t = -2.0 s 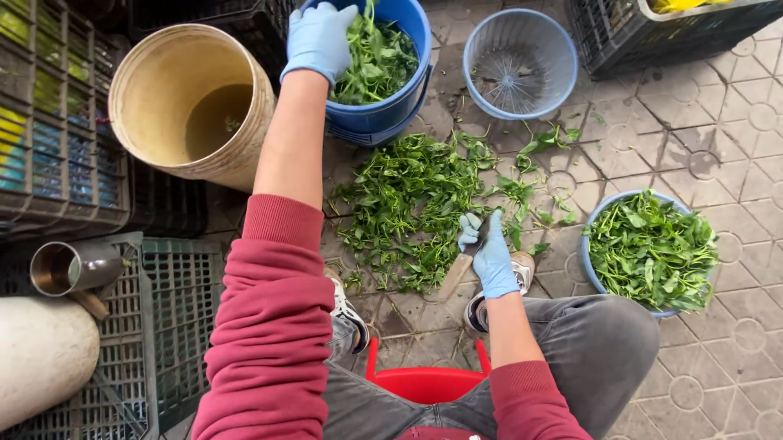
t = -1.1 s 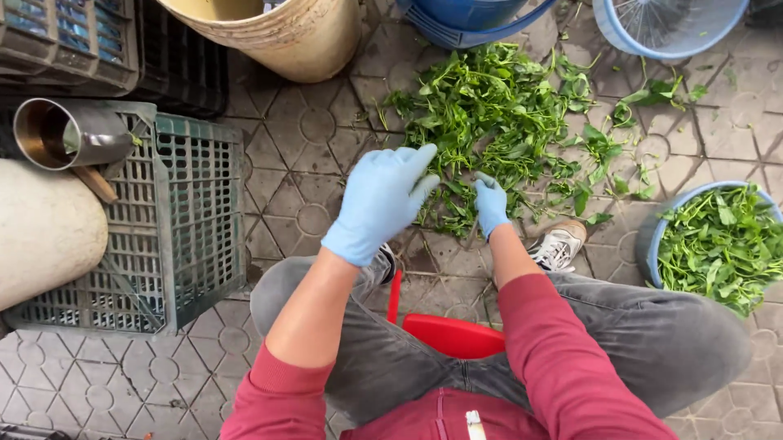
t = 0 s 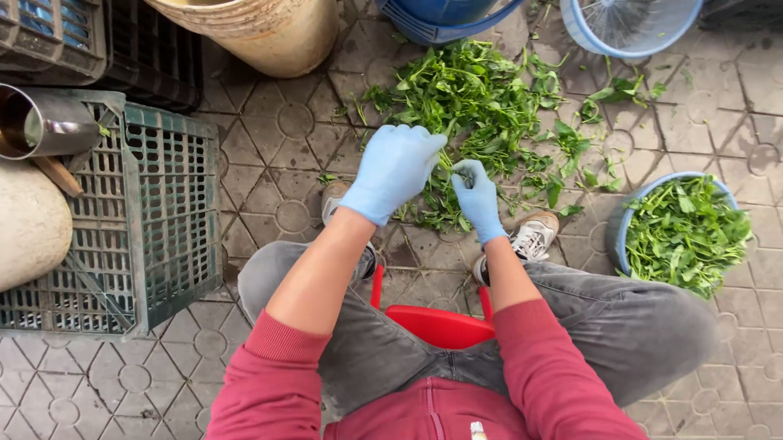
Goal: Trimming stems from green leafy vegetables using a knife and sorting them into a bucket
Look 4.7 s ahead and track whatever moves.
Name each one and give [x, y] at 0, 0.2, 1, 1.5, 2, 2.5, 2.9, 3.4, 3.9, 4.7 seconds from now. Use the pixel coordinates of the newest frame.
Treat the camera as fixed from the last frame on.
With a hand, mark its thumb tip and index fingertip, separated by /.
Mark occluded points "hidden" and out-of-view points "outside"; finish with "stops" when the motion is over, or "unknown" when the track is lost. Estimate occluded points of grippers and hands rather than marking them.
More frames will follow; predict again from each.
knife with a dark blade: hidden hidden [475, 244] [464, 208] [470, 220] [488, 232] [491, 236] [532, 209] [519, 223] [496, 247]
bunch of leafy green stems: [445, 159] [466, 176] [456, 181] [454, 140] [425, 131] [445, 178] [467, 179] [506, 192] [465, 160] [451, 162]
left hand: [437, 158]/[442, 145] [457, 184]/[467, 172] [453, 185]/[449, 183] [447, 146]/[457, 135] [435, 134]/[440, 118] [452, 169]/[453, 162] [463, 181]/[459, 179] [500, 192]/[502, 187] [466, 164]/[475, 154] [446, 164]/[451, 151]
right hand: [455, 177]/[456, 169] [470, 187]/[478, 176] [472, 181]/[471, 170] [407, 180]/[421, 173] [450, 180]/[448, 192] [519, 175]/[465, 180] [492, 178]/[483, 168] [563, 161]/[543, 161] [453, 203]/[457, 204] [515, 185]/[487, 175]

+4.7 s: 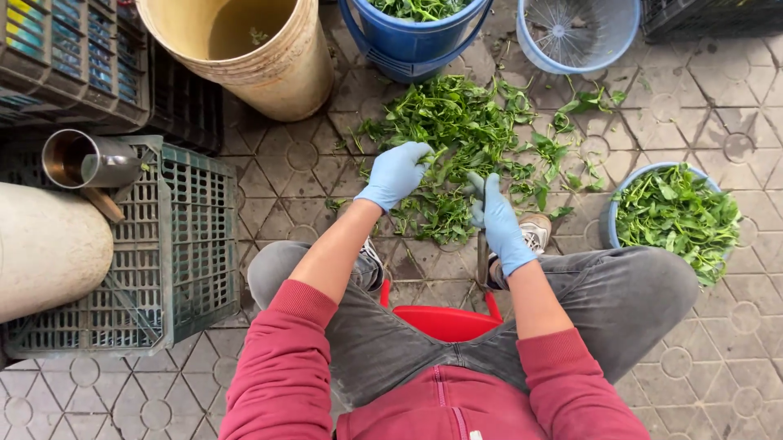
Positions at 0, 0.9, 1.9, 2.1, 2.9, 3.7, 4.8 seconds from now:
knife with a dark blade: [482, 232] [504, 226] [543, 175] [483, 235] [484, 208] [457, 196] [468, 217]
bunch of leafy green stems: [432, 163] [478, 180] [413, 138] [415, 132] [378, 112] [424, 151] [444, 170]
left hand: [427, 165]/[431, 153] [467, 179]/[474, 171] [404, 144]/[406, 136] [404, 140]/[409, 126] [380, 107]/[383, 105] [422, 154]/[423, 147] [448, 175]/[449, 171]
right hand: [487, 172]/[465, 171] [485, 175]/[491, 171] [487, 160]/[492, 153] [460, 204]/[472, 206] [472, 179]/[464, 178] [433, 197]/[441, 192] [469, 174]/[466, 166]

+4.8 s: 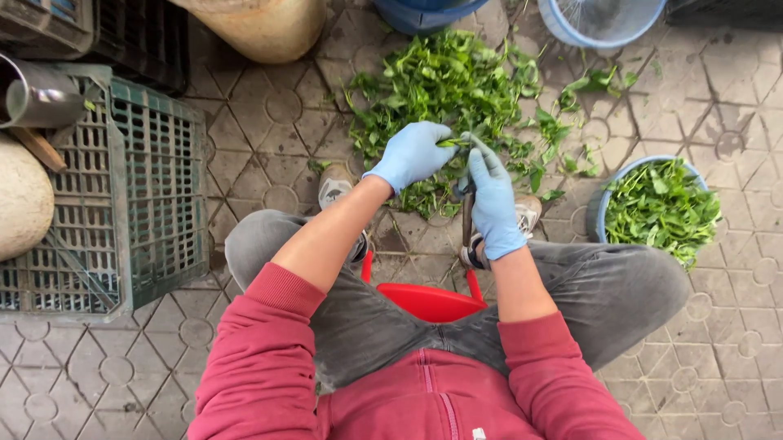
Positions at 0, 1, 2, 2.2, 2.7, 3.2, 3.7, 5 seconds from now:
knife with a dark blade: [469, 198] [465, 202] [465, 196] [478, 181] [473, 189] [468, 195] [477, 202] [485, 194]
bunch of leafy green stems: [450, 143] [429, 94] [449, 158] [459, 159] [436, 107] [426, 104] [423, 137] [441, 143]
left hand: [454, 151]/[456, 146] [428, 105]/[436, 84] [443, 161]/[445, 152] [451, 166]/[456, 155] [432, 115]/[448, 88] [431, 101]/[433, 97] [434, 144]/[431, 135] [447, 141]/[445, 137]
right hand: [476, 151]/[473, 141] [454, 185]/[452, 189] [474, 153]/[471, 146] [500, 139]/[484, 138] [416, 198]/[420, 195] [453, 176]/[457, 176] [449, 180]/[455, 173] [472, 158]/[477, 158]

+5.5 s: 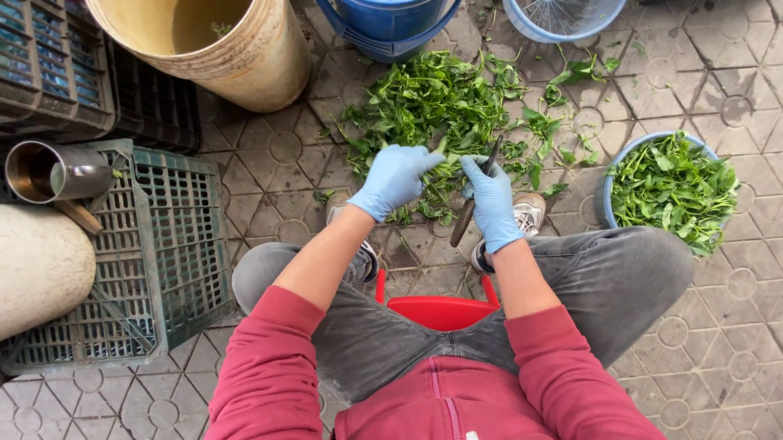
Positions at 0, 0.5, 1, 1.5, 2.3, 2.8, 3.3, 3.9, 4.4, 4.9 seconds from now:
knife with a dark blade: [476, 192] [467, 198] [479, 194] [474, 195] [493, 201] [489, 178] [464, 184] [479, 213] [468, 214] [481, 210]
bunch of leafy green stems: [440, 165] [429, 167] [430, 174] outside hidden hidden hidden hidden hidden hidden
small bunch of leafy green stems: hidden hidden hidden hidden hidden hidden [441, 159] [431, 152] [451, 157] [406, 111]
left hand: [418, 170]/[436, 158] [428, 173]/[429, 167] [428, 172]/[428, 163] outside [388, 171]/[385, 142] [391, 177]/[389, 149] [427, 160]/[421, 147] [430, 147]/[429, 140] [441, 162]/[438, 160] [398, 106]/[399, 102]
right hand: [463, 155]/[468, 158] [483, 148]/[450, 154] [495, 150]/[489, 154] [491, 160]/[471, 162] [493, 177]/[495, 179] [465, 170]/[471, 162] [433, 178]/[446, 171] [473, 165]/[461, 179] [459, 159]/[458, 150] [483, 174]/[484, 175]

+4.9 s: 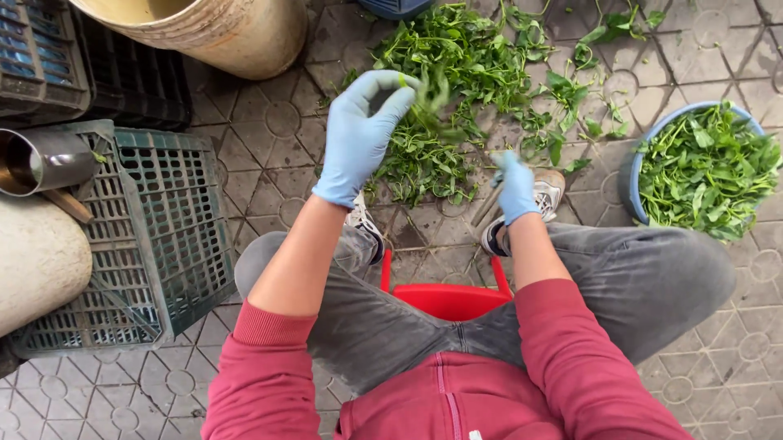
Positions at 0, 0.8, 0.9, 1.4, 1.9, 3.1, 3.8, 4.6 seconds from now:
knife with a dark blade: [498, 191] [482, 165] [489, 163] [477, 184] [505, 169] hidden [476, 173] [479, 172]
small bunch of leafy green stems: [422, 98] [418, 110] [440, 136] [450, 141] [443, 143] [382, 74] [438, 136] outside
left hand: [413, 91]/[414, 86] [437, 115]/[429, 109] [448, 143]/[438, 129] [443, 147]/[440, 142] [452, 149]/[451, 147] [379, 79]/[386, 71] [444, 144]/[439, 144] outside
right hand: [502, 152]/[503, 151] [459, 149]/[460, 144] [462, 147]/[466, 141] [477, 138]/[471, 129] [524, 125]/[509, 128] [433, 152]/[440, 147] [495, 129]/[461, 125] [499, 131]/[482, 130]

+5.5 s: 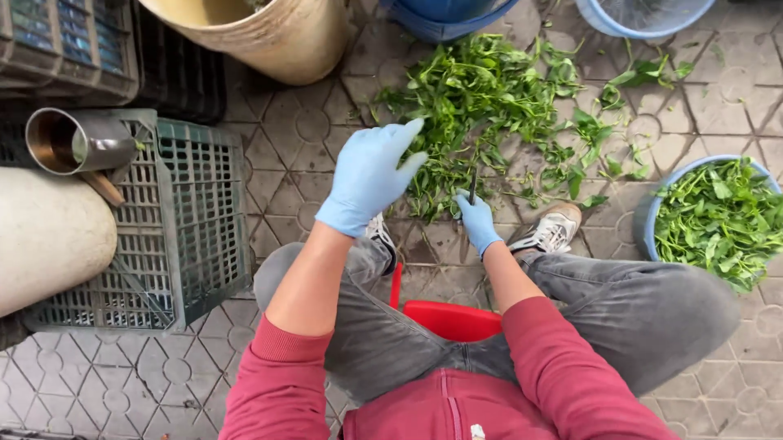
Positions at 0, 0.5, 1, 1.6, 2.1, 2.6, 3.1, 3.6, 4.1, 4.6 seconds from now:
knife with a dark blade: [473, 193] [484, 195] [502, 198] [483, 206] [511, 204] [496, 202] [482, 199] [508, 214] [497, 220] [497, 216]
few leafy green sprigs: hidden [428, 125] [464, 170] [463, 164] [462, 160] [404, 101] [408, 105] [489, 193] [461, 165] [471, 185]
left hand: [424, 160]/[423, 128] [427, 142]/[427, 106] [460, 177]/[466, 160] [460, 168]/[462, 158] [463, 178]/[462, 174] [391, 101]/[400, 79] [416, 103]/[416, 98] [483, 192]/[479, 192] [457, 168]/[452, 162] [469, 188]/[465, 182]
right hand: [455, 197]/[456, 196] [419, 200]/[423, 199] [522, 163]/[478, 155] [489, 173]/[481, 160] [534, 159]/[520, 161] [440, 189]/[441, 181] [463, 176]/[459, 186] [523, 171]/[520, 197] [519, 173]/[478, 171] [511, 162]/[505, 156]

